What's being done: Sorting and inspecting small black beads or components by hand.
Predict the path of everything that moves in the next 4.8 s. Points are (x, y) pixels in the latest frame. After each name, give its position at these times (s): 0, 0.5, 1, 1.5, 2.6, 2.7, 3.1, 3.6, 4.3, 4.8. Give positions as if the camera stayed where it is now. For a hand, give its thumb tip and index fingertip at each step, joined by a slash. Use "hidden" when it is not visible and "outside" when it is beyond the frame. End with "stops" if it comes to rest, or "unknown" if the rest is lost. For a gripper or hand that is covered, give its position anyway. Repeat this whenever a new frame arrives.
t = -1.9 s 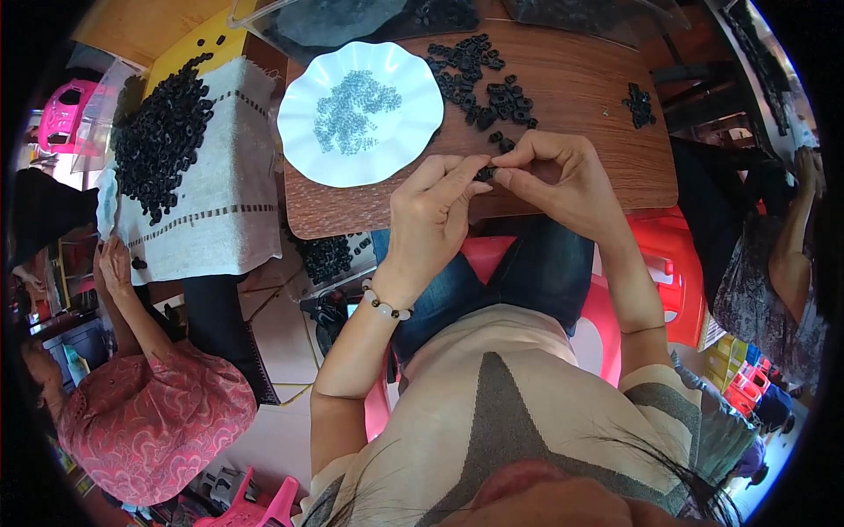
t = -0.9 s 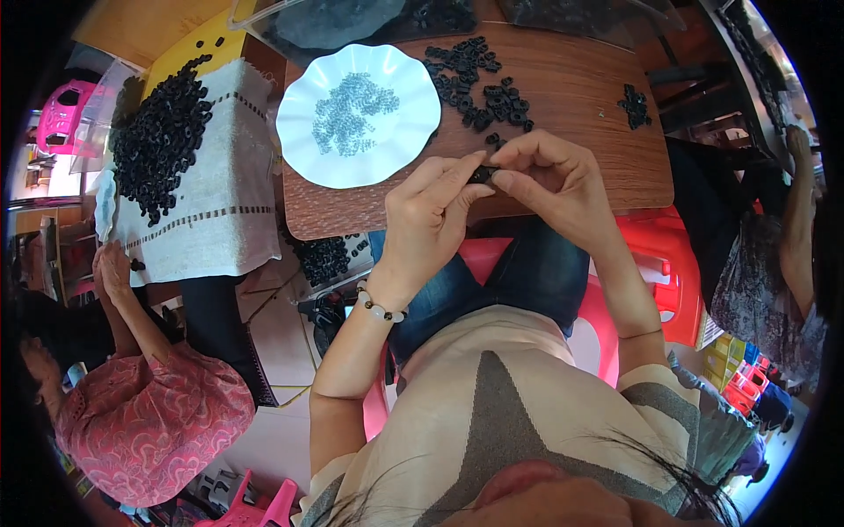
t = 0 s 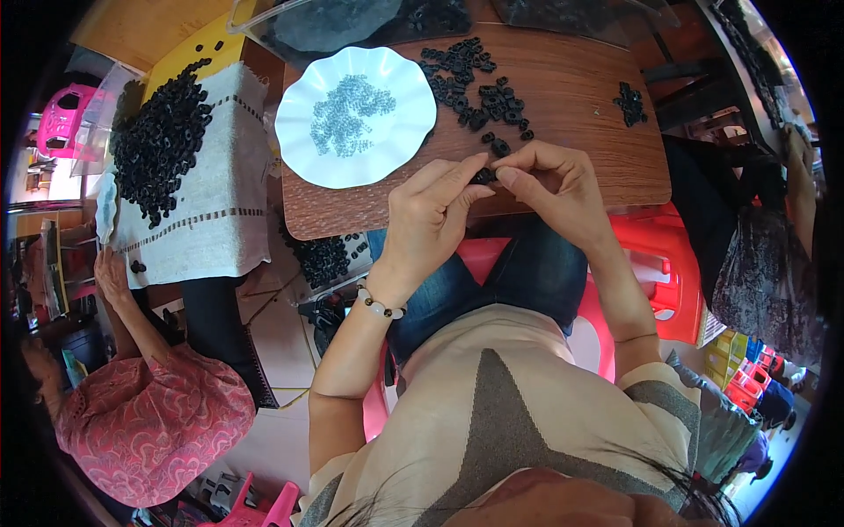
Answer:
small black plastic component: (484, 175) (482, 177) (482, 179) (490, 194) (507, 200) (507, 201) (502, 202) (489, 184) (522, 73) hidden
left hand: (482, 189)/(487, 154) (474, 189)/(481, 160) (473, 191)/(481, 162) (474, 203)/(491, 178) (491, 211)/(507, 181) (490, 212)/(508, 182) (482, 214)/(502, 185) (487, 204)/(480, 173) (475, 185)/(476, 158) (481, 189)/(483, 176)
right hand: (506, 174)/(497, 172) (503, 175)/(493, 162) (504, 181)/(499, 177) (504, 194)/(506, 195) (535, 181)/(486, 203) (535, 180)/(489, 203) (523, 183)/(481, 200) (531, 155)/(484, 194) (528, 81)/(526, 83) outside

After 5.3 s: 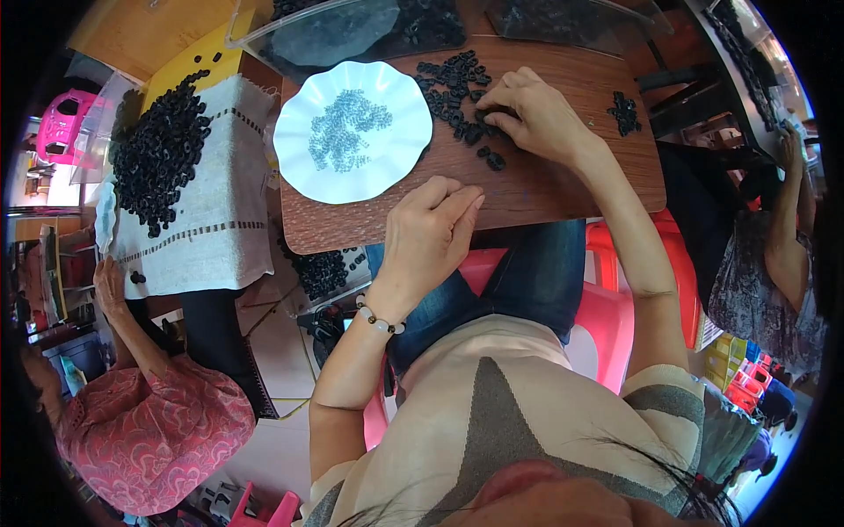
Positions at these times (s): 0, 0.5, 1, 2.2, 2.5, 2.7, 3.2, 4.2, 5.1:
small black plastic component: (483, 117) (484, 114) (473, 187) hidden hidden hidden hidden hidden hidden
left hand: (474, 202)/(478, 190) (470, 198)/(471, 186) (467, 202)/(469, 164) (447, 194)/(448, 178) (440, 182)/(439, 164) (442, 184)/(441, 167) (451, 186)/(450, 172) (449, 182)/(449, 165) (439, 172)/(438, 158)
right hand: (493, 117)/(486, 106) (491, 118)/(491, 106) (484, 189)/(478, 166) (474, 203)/(469, 201) (474, 217)/(472, 213) (483, 236)/(482, 230) (478, 273)/(478, 267) (473, 275)/(473, 268) (430, 231)/(430, 227)

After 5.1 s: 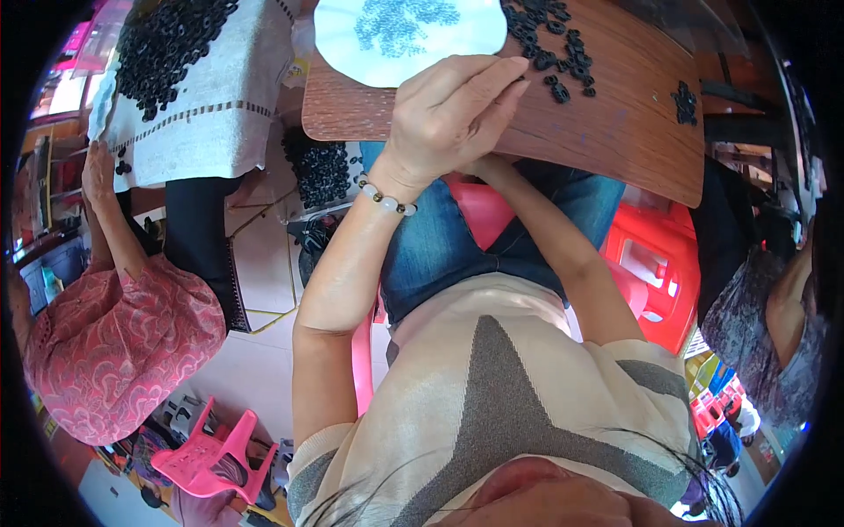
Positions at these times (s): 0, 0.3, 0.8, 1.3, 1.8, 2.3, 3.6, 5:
small black plastic component: hidden hidden hidden hidden hidden hidden (575, 133) (476, 43)
left hand: (513, 82)/(524, 63) (515, 82)/(524, 62) (519, 90)/(529, 64) (524, 92)/(535, 65) (509, 81)/(515, 54) (494, 64)/(499, 41) (565, 138)/(586, 107) (486, 55)/(482, 17)
right hand: (455, 156)/(455, 152) (430, 146)/(430, 142) (417, 133)/(416, 128) (429, 132)/(428, 127) (444, 143)/(443, 137) (460, 157)/(459, 151) (502, 18)/(498, 11) (496, 19)/(483, 24)

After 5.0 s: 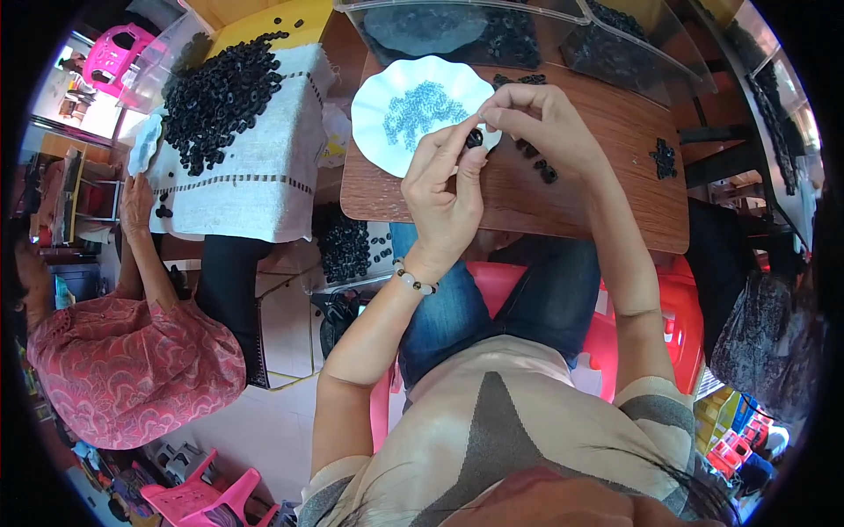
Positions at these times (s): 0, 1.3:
small black plastic component: (475, 138) (502, 151)
left hand: (483, 148)/(478, 117) (507, 163)/(506, 135)
right hand: (489, 117)/(481, 121) (514, 142)/(516, 146)

